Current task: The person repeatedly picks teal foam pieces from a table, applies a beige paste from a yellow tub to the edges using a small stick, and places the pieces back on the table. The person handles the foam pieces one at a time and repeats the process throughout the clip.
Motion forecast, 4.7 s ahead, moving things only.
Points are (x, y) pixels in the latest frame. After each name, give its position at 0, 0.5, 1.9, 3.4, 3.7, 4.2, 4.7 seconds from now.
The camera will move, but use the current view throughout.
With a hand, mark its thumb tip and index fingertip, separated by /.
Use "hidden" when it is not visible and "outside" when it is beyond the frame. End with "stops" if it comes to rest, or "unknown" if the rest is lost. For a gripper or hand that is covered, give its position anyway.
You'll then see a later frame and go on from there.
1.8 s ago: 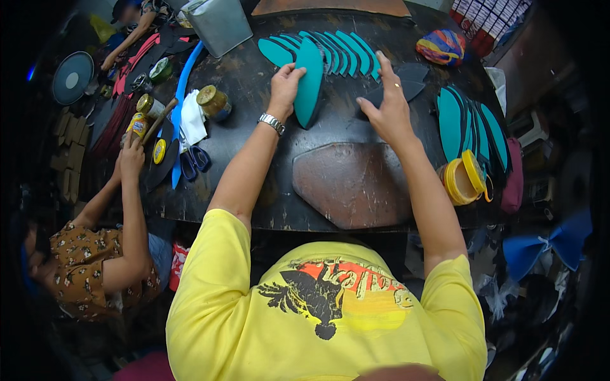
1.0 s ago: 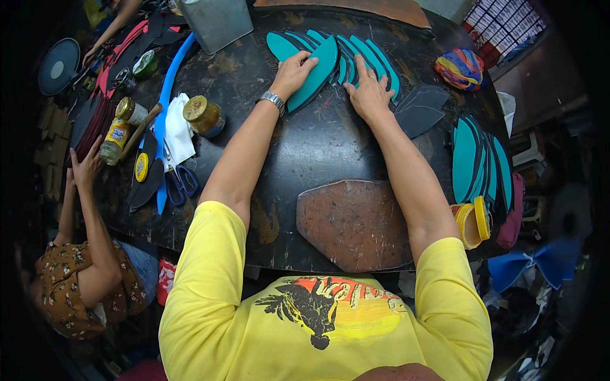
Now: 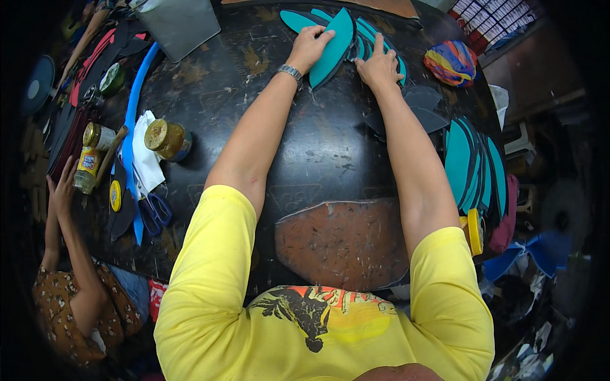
teal foam piece: (333, 49) (310, 81) (335, 146) (432, 219) stops
teal foam piece with black edge: hidden hidden hidden (376, 207) (374, 217) (391, 279) (390, 300)
left hand: (331, 31)/(325, 29) (299, 60)/(306, 62) (326, 108)/(329, 103) (383, 219)/(377, 173) (394, 211)/(385, 183) (408, 280)/(418, 244) (402, 303)/(423, 255)
right hand: (357, 60)/(380, 36) (359, 65)/(376, 37) (399, 124)/(385, 90) (431, 273)/(454, 250) (452, 245)/(465, 235) (459, 284)/(460, 273) (431, 275)/(443, 261)

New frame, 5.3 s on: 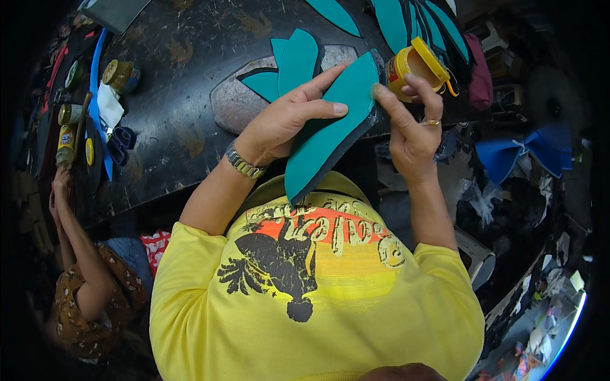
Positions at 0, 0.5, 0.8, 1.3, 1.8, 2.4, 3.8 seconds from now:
teal foam piece with black edge: (334, 127) (325, 124) (327, 133) (316, 126) (313, 123) (302, 83) (333, 8)
left hand: (344, 104)/(348, 65) (335, 103)/(340, 65) (339, 121)/(348, 73) (328, 107)/(340, 65) (323, 101)/(328, 60) (302, 64)/(307, 29) outside
right hand: (396, 109)/(381, 92) (369, 131)/(353, 115) (383, 97)/(368, 66) (369, 115)/(351, 91) (347, 141)/(342, 112) (388, 91)/(365, 67) (330, 39)/(350, 12)

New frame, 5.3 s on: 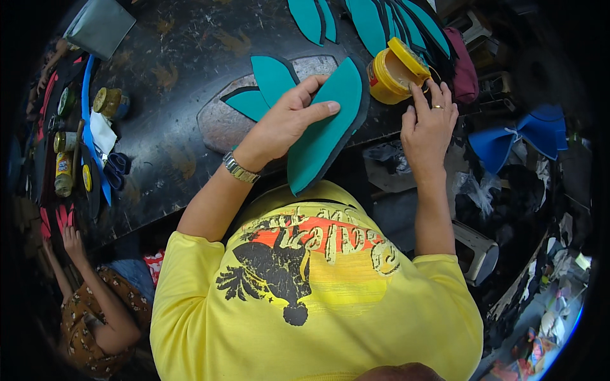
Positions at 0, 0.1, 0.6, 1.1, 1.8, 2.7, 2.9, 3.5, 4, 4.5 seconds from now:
teal foam piece with black edge: (330, 126) (331, 129) (334, 146) (326, 145) (319, 147) (314, 143) (319, 152) (306, 143) (286, 19) (293, 26)
left hand: (340, 104)/(343, 84) (342, 111)/(346, 85) (346, 128)/(354, 90) (337, 112)/(347, 85) (333, 126)/(348, 87) (327, 112)/(337, 84) (333, 125)/(348, 94) (322, 106)/(335, 81) outside (284, 34)/(263, 5)
right hand: (413, 106)/(414, 84) (418, 115)/(413, 91) (381, 112)/(369, 76) (369, 136)/(346, 126) (389, 109)/(379, 83) (379, 122)/(372, 108) (369, 113)/(362, 86) (357, 135)/(337, 108) (372, 122)/(380, 83) (423, 97)/(419, 84)

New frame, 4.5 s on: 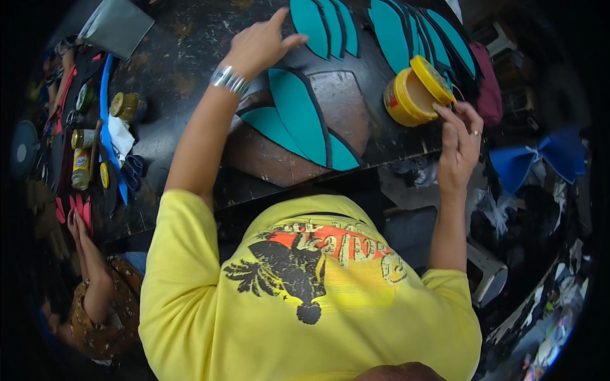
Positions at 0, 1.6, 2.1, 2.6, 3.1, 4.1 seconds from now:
teal foam piece with black edge: (300, 115) (335, 182) (328, 167) (320, 177) (314, 167) (303, 32)
left hand: (304, 44)/(283, 12) (351, 147)/(366, 112) (345, 132)/(356, 97) (339, 136)/(356, 101) (334, 126)/(351, 96) (291, 6)/outside
right hand: (442, 123)/(440, 108) (387, 149)/(376, 118) (391, 143)/(383, 123) (383, 133)/(361, 105) (376, 155)/(355, 135) (382, 137)/(397, 92)

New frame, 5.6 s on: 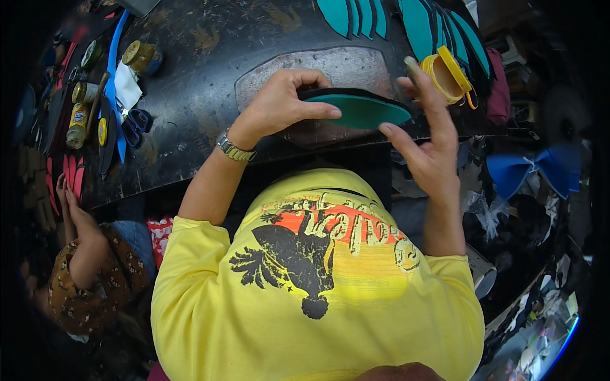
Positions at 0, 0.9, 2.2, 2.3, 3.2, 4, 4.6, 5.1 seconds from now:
teal foam piece with black edge: (355, 108) (337, 118) (339, 126) (338, 129) (325, 109) (319, 14) stops
stack of teal foam pieces: (433, 28) (433, 28) (433, 28) (433, 28) (433, 28) (433, 28) (433, 28) (427, 14)
teal foam piece with black edge: (417, 29) (417, 29) (417, 29) (417, 29) (417, 29) (417, 29) (417, 29) (415, 15)
left hand: (332, 115)/(325, 101) (347, 87)/(350, 62) (349, 86)/(361, 69) (350, 91)/(360, 70) (320, 57)/(333, 44) outside (421, 39)/(415, 30) (419, 28)/(407, 19)
right hand: (395, 118)/(413, 66) (391, 91)/(366, 59) (377, 98)/(359, 67) (379, 94)/(361, 61) (366, 128)/(340, 104) (363, 105)/(375, 68) (457, 33)/(472, 11) (434, 18)/outside

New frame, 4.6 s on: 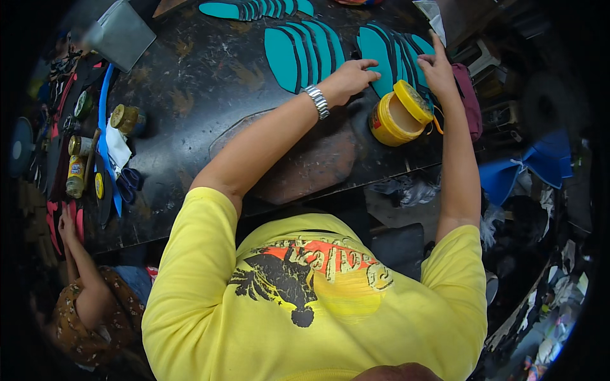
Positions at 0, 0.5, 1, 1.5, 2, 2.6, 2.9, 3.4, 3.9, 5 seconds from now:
stack of teal foam pieces: (393, 57) (383, 46) (307, 90) (281, 148) (261, 150) stops
teal foam piece with black edge: (376, 59) (373, 50) (292, 81) (288, 140) (297, 162) (318, 182) (316, 182) (308, 175) (311, 186) (311, 185)
left hand: (381, 74)/(376, 63) (377, 64)/(367, 54) (316, 66)/(301, 41) (289, 163)/(280, 122) (303, 150)/(306, 119) (325, 167)/(329, 120) (319, 161)/(329, 121) (312, 148)/(321, 112) (320, 165)/(330, 121) (312, 158)/(323, 116)
right hand: (418, 58)/(431, 30) (392, 48)/(392, 1) (321, 94)/(338, 19) (396, 134)/(410, 120) (396, 157)/(410, 140) (381, 144)/(347, 110) (370, 165)/(343, 122) (392, 188)/(356, 149) (356, 148)/(340, 109) (371, 128)/(340, 100)

